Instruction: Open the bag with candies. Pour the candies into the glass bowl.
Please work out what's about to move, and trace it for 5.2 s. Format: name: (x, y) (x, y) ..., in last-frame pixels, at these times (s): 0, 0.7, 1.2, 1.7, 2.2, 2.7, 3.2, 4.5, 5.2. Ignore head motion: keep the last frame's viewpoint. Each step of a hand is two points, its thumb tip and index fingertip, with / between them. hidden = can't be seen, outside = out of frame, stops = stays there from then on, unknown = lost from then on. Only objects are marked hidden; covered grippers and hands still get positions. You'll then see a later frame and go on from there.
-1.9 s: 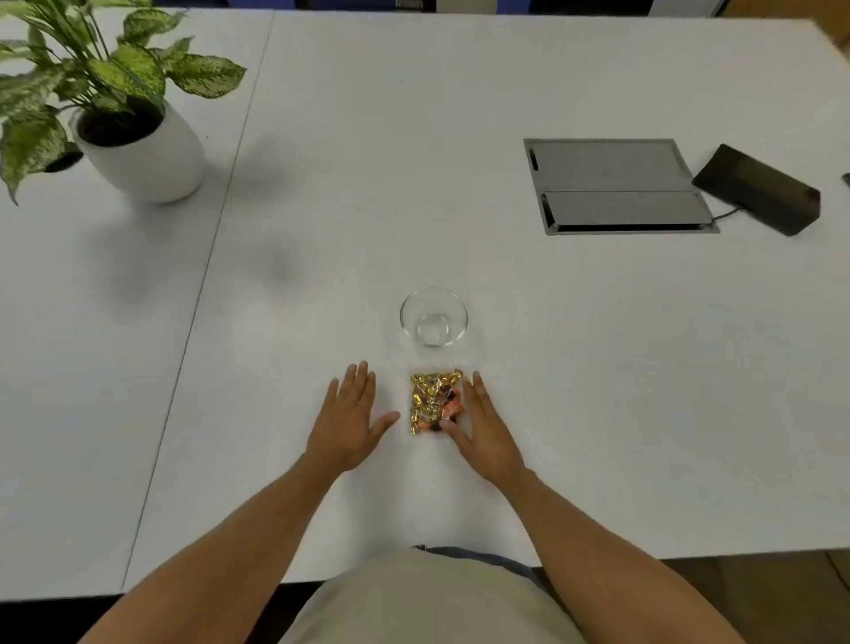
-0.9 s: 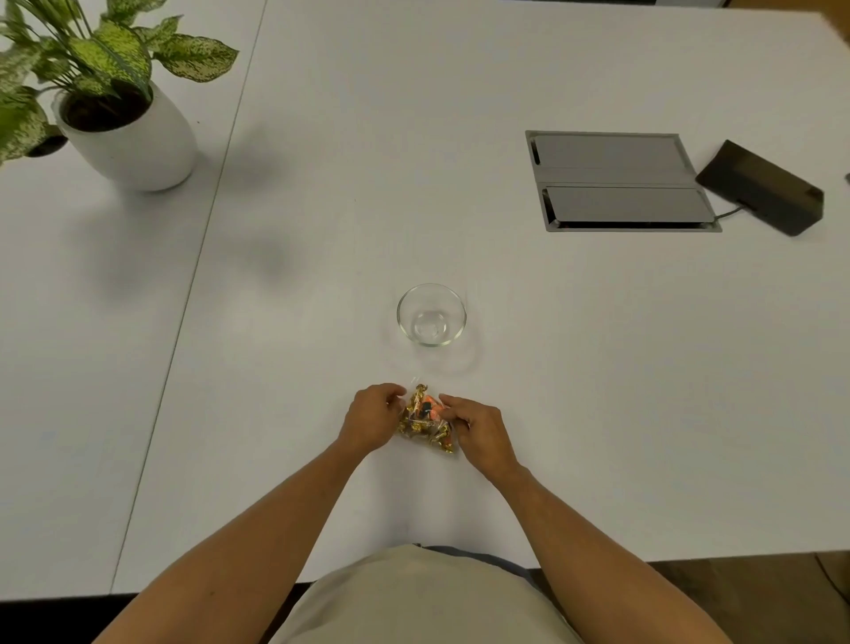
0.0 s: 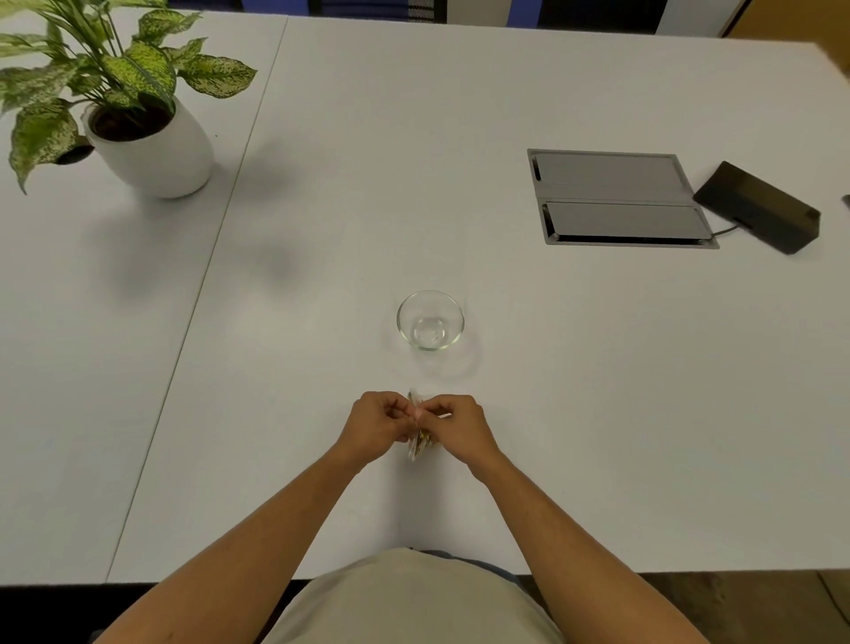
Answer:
clear plastic zip bag: (420, 428) (422, 410) (420, 406) (417, 402) (428, 386) (459, 383) (473, 347) (449, 322) (449, 322)
small glass bowl: (430, 320) (430, 320) (430, 320) (430, 320) (430, 320) (430, 320) (430, 320) (430, 341) (429, 341)
gold and orange wrapped candies: (421, 440) (421, 420) (419, 411) (416, 402) (426, 385) (461, 386) (475, 348) (430, 346) (431, 345)
left hand: (415, 424)/(416, 420) (417, 405)/(417, 403) (409, 408)/(419, 410) (394, 383)/(396, 381) (410, 377)/(408, 368) (435, 359)/(439, 353) (403, 333)/(392, 321) (413, 354)/(399, 327) (412, 355)/(397, 327)
right hand: (416, 410)/(413, 412) (435, 396)/(433, 405) (429, 405)/(428, 411) (434, 408)/(441, 420) (457, 372)/(451, 384) (479, 374)/(452, 376) (494, 340)/(491, 339) (452, 326)/(458, 307) (455, 326)/(463, 302)

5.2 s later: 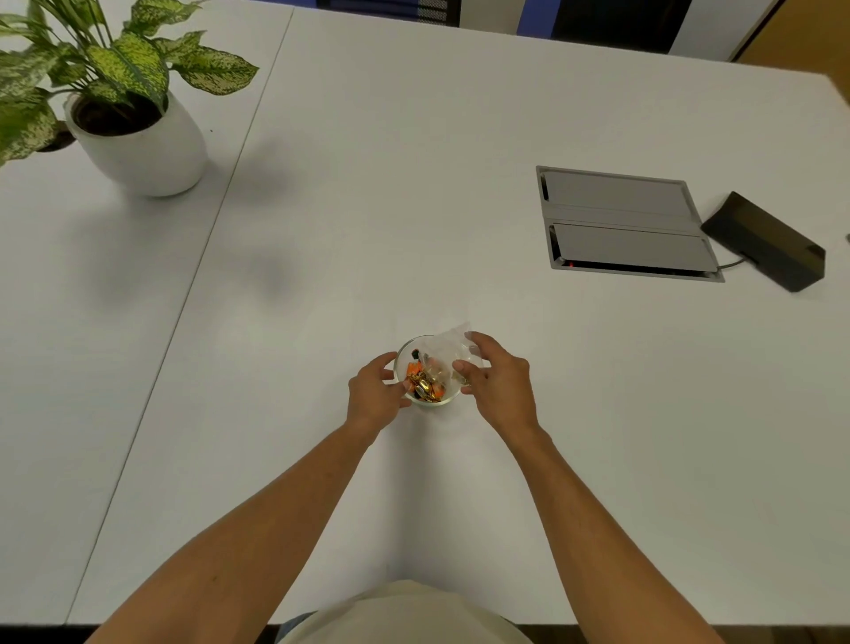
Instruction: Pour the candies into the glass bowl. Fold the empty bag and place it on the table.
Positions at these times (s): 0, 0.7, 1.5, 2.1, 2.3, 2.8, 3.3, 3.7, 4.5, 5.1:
clear plastic zip bag: (452, 356) (463, 349) (454, 371) (450, 441) (440, 445) (438, 462) (424, 474) (411, 477) (421, 485) (421, 487)
left hand: (409, 386)/(395, 354) (409, 384)/(394, 354) (411, 375)/(407, 364) (418, 389)/(424, 376) (415, 389)/(417, 371) (410, 406)/(398, 391) (428, 419)/(412, 383) (430, 424)/(413, 393) (408, 429)/(412, 397) (405, 446)/(392, 435)
right hand: (457, 361)/(467, 335) (475, 373)/(480, 330) (467, 408)/(486, 373) (470, 388)/(468, 387) (465, 392)/(463, 401) (464, 407)/(465, 414) (453, 416)/(447, 419) (434, 424)/(433, 423) (449, 433)/(433, 434) (452, 446)/(440, 451)

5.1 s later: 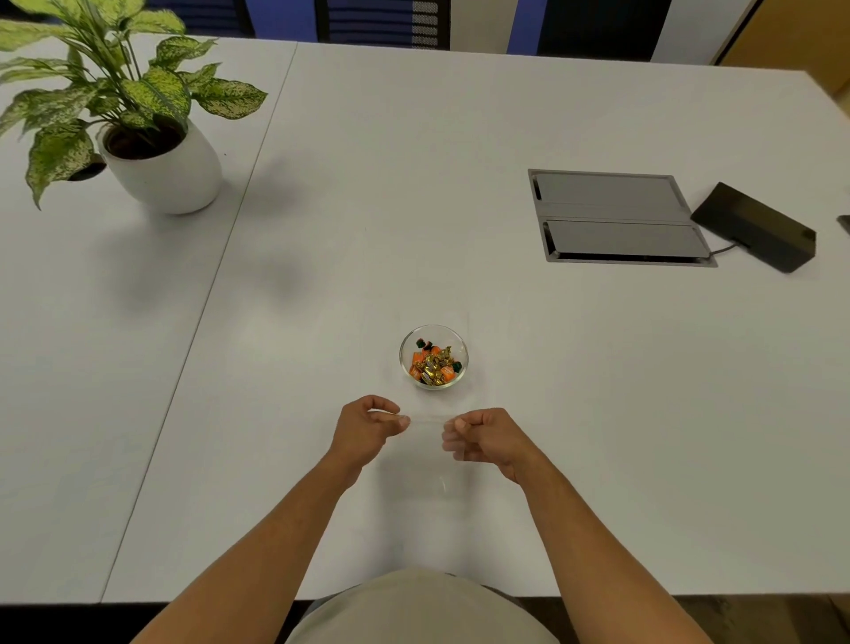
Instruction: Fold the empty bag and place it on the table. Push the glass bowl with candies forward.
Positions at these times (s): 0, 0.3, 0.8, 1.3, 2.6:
clear plastic zip bag: (428, 455) (432, 450) (428, 443) (428, 438) hidden
small glass bowl: (434, 357) (434, 357) (434, 357) (434, 352) (421, 175)
gold and orange wrapped candies: (434, 364) (434, 364) (434, 364) (434, 356) (421, 178)
left hand: (412, 422)/(400, 414) (412, 421)/(402, 416) (398, 416)/(398, 405) (405, 355)/(407, 346) (398, 181)/(402, 176)
right hand: (457, 423)/(446, 429) (456, 420)/(450, 420) (460, 423)/(461, 399) (463, 361)/(456, 345) (445, 183)/(444, 173)

